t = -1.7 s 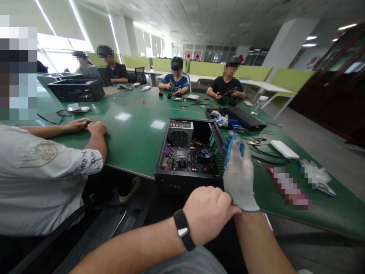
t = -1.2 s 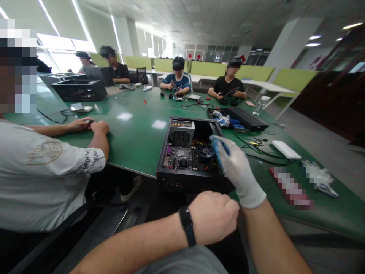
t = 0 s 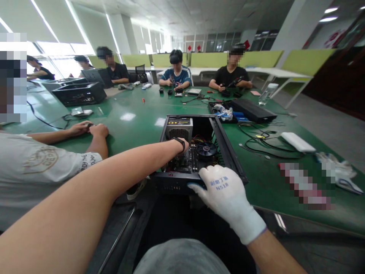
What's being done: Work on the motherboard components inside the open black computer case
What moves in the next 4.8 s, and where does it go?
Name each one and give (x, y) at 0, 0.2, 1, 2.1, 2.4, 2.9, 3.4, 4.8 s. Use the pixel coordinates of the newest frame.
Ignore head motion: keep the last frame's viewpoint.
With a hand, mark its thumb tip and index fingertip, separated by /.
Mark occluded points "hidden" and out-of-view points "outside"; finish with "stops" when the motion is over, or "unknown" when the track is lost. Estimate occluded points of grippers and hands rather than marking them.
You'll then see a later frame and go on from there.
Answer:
open black computer case: (195, 154) (196, 153) (195, 153) (188, 111) (191, 123) (198, 152) (201, 159) (201, 158)
left hand: (177, 157)/(181, 152) (179, 155)/(183, 150) (189, 152)/(184, 148) (169, 121)/(167, 120) (174, 121)/(172, 114) (183, 155)/(186, 145) (184, 164)/(188, 153) (184, 163)/(188, 154)
right hand: (192, 183)/(205, 180) (192, 182)/(205, 180) (195, 184)/(204, 180) (191, 119)/(194, 114) (190, 133)/(196, 128) (200, 183)/(206, 179) (203, 198)/(209, 194) (203, 198)/(209, 195)

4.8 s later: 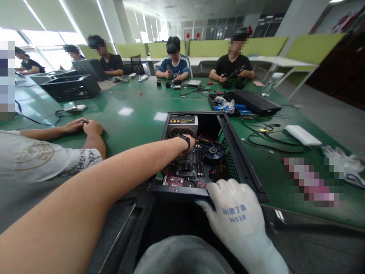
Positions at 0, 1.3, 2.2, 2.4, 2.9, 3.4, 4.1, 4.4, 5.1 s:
open black computer case: (202, 156) (192, 108) (192, 109) (193, 119) (199, 152) (201, 158) stops
left hand: (184, 161)/(188, 150) (170, 109)/(169, 111) unknown
right hand: (205, 199)/(211, 196) (193, 114)/(197, 108) (191, 119)/(197, 114) (193, 134)/(198, 128) (203, 189)/(206, 182) (204, 201)/(209, 196) stops

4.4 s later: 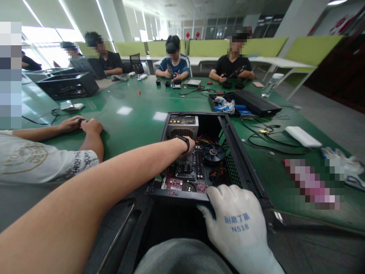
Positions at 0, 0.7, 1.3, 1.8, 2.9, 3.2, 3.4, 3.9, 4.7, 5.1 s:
open black computer case: (202, 160) (203, 159) (197, 136) (191, 106) (200, 153) (200, 156) stops
right hand: (205, 205)/(211, 200) (203, 204)/(210, 198) (195, 157)/(205, 153) (193, 112)/(197, 106) (206, 194)/(209, 188) (205, 199)/(209, 192) stops

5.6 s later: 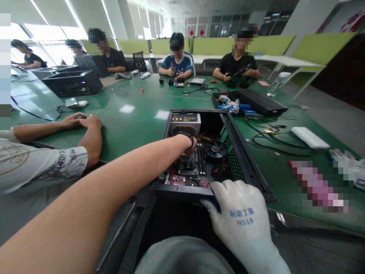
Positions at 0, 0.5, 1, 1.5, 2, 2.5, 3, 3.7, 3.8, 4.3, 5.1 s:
open black computer case: (205, 155) (202, 146) (195, 107) (193, 106) (200, 130) (206, 155) stops
left hand: (191, 159)/(190, 153) (201, 132)/(195, 131) (175, 109)/(176, 111) (168, 116)/(168, 114) (188, 127)/(187, 119) (187, 153)/(189, 147) (186, 160)/(189, 148) (185, 160)/(189, 149) (184, 159)/(189, 150) (186, 160)/(188, 151) (191, 159)/(189, 151)
right hand: (208, 197)/(214, 192) (203, 181)/(213, 178) (194, 114)/(201, 109) (193, 113)/(199, 107) (198, 150)/(207, 145) (208, 197)/(214, 190) (209, 200)/(215, 196) stops

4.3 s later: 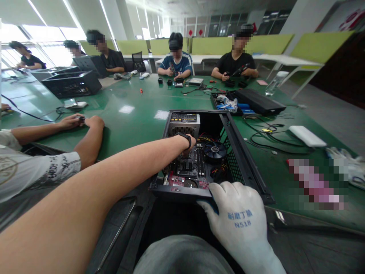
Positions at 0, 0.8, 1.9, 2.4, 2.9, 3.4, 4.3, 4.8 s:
open black computer case: (205, 156) (204, 156) (204, 156) (204, 155) (204, 154) (197, 124) (194, 111) (198, 129)
left hand: (184, 160)/(186, 150) (190, 158)/(188, 150) (189, 160)/(189, 150) (186, 160)/(188, 152) (202, 148)/(198, 148) (185, 106)/(182, 116) (164, 121)/(167, 122) (185, 125)/(186, 119)
right hand: (205, 199)/(213, 195) (206, 198)/(213, 194) (206, 198)/(212, 193) (205, 198)/(213, 196) (208, 197)/(212, 195) (195, 138)/(203, 133) (193, 118)/(199, 113) (196, 144)/(204, 139)

